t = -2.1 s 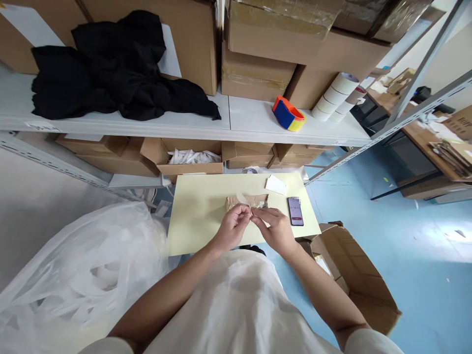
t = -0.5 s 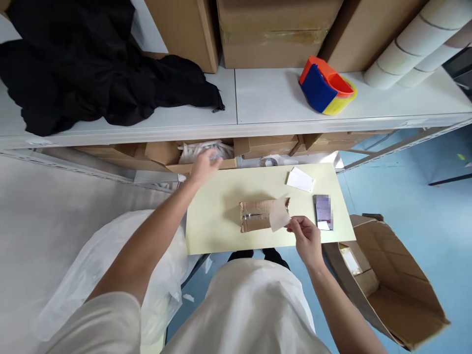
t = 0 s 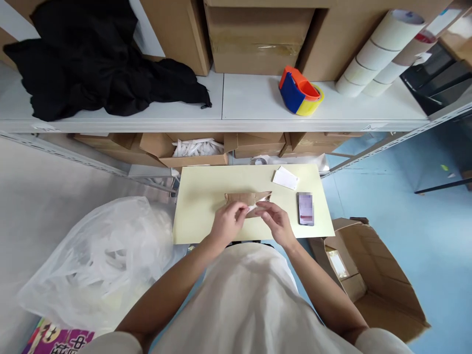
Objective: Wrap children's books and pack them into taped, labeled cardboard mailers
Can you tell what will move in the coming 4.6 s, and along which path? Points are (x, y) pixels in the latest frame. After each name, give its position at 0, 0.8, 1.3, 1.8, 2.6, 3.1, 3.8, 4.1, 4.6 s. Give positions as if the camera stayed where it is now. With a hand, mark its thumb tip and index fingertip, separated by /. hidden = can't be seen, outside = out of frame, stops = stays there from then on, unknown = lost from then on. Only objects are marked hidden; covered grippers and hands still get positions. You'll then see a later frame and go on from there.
taped cardboard mailer: (248, 203) (248, 203) (248, 203) (248, 203) (249, 202) (313, 227) (365, 264) (342, 244) (342, 244)
white shipping label: (251, 206) (249, 207) (252, 203) (250, 204) (248, 205) (334, 236) (393, 268) hidden hidden
left hand: (247, 208)/(247, 211) (234, 206)/(234, 207) (241, 209)/(242, 199) (246, 222)/(244, 201) (235, 211)/(227, 195) (315, 228)/(308, 204) (385, 263)/(374, 246) (326, 239)/(322, 229) (241, 242)/(238, 237)
right hand: (263, 210)/(261, 206) (262, 202)/(262, 204) (261, 205)/(266, 191) (252, 217)/(258, 200) (266, 205)/(270, 198) (361, 265)/(365, 252) (401, 288)/(402, 287) (346, 250)/(343, 241) (299, 219)/(303, 211)

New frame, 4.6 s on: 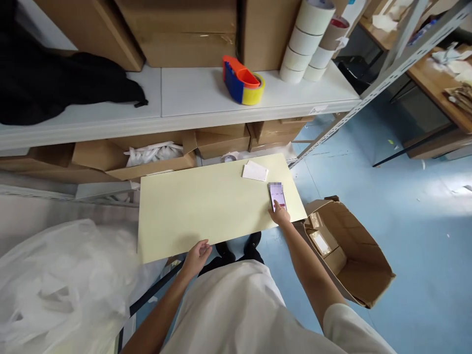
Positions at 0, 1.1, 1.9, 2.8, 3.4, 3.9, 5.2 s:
small pink children's book: hidden hidden hidden hidden hidden outside (105, 240)
left hand: (211, 245)/(209, 241) outside unknown
right hand: (270, 208)/(274, 200) outside unknown

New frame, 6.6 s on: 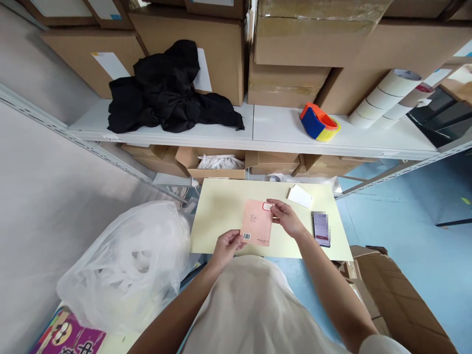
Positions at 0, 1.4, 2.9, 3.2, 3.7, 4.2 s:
small pink children's book: (257, 222) (259, 227) (232, 209) (221, 201) (212, 193) (211, 191)
left hand: (244, 236)/(245, 234) (256, 245)/(259, 241) (225, 216)/(222, 209) (214, 205)/(214, 204) (205, 198)/(205, 197) (208, 197)/(209, 194)
right hand: (271, 206)/(267, 202) (264, 214)/(260, 203) (240, 208)/(241, 206) (227, 200)/(229, 199) (219, 195)/(218, 192) (229, 199)/(232, 194)

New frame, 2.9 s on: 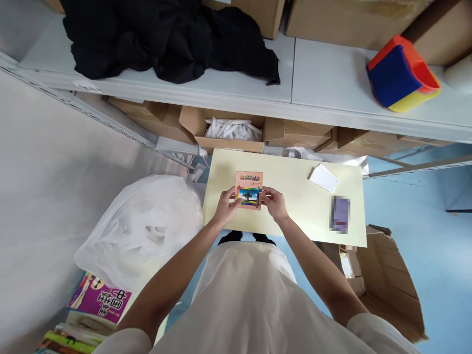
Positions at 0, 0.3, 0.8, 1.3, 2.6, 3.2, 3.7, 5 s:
small pink children's book: (249, 190) (235, 177) (224, 166) stops
orange and blue tape dispenser: (401, 75) (401, 75) (401, 75) (401, 75) (399, 116) (312, 203) (310, 203) (302, 214)
left hand: (242, 199)/(238, 189) (227, 183)/(227, 180) (216, 172)/(216, 170) (220, 172)/(221, 168) unknown
right hand: (261, 193)/(260, 189) (242, 178)/(244, 177) (232, 170)/(230, 166) (243, 177)/(246, 170) (419, 145)/(431, 130) (321, 217)/(324, 208) (314, 219)/(319, 206) (195, 285)/(193, 276)

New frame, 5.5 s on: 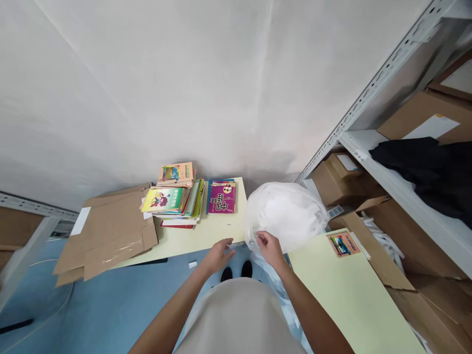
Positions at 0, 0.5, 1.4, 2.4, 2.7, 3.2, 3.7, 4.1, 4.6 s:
long white foam wrap strip: hidden (270, 221) (280, 211) (302, 196) (307, 195) (306, 183) (352, 162) (429, 235) (380, 289)
left hand: (234, 251)/(234, 241) (261, 229)/(261, 219) (276, 218)/(279, 208) (282, 187)/(287, 176) (302, 188)/(303, 184) (314, 172)/(305, 177) (311, 169)/(314, 161) (344, 176)/(347, 176) (384, 240)/(384, 243)
right hand: (258, 239)/(255, 234) (262, 219)/(260, 219) (284, 205)/(283, 209) (339, 182)/(337, 200) (336, 171)/(330, 196) (318, 173)/(319, 174) (450, 140)/(428, 148) outside unknown

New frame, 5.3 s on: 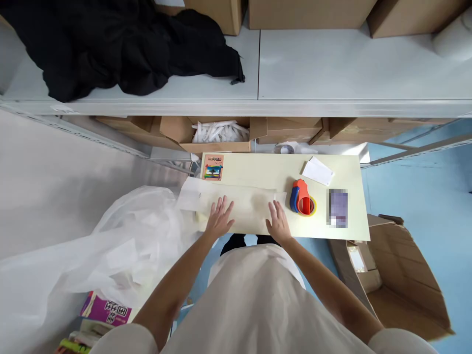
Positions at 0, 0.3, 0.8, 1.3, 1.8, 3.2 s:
small pink children's book: (213, 167) (213, 167) (213, 167) (218, 169) (261, 211) (270, 211)
left hand: (231, 217)/(229, 200) (229, 223)/(224, 207) (208, 176)/(204, 172) (208, 178)/(211, 176) (248, 220)/(250, 217) (267, 232)/(268, 219)
right hand: (269, 220)/(269, 204) (263, 215)/(264, 205) (217, 179)/(226, 170) unknown

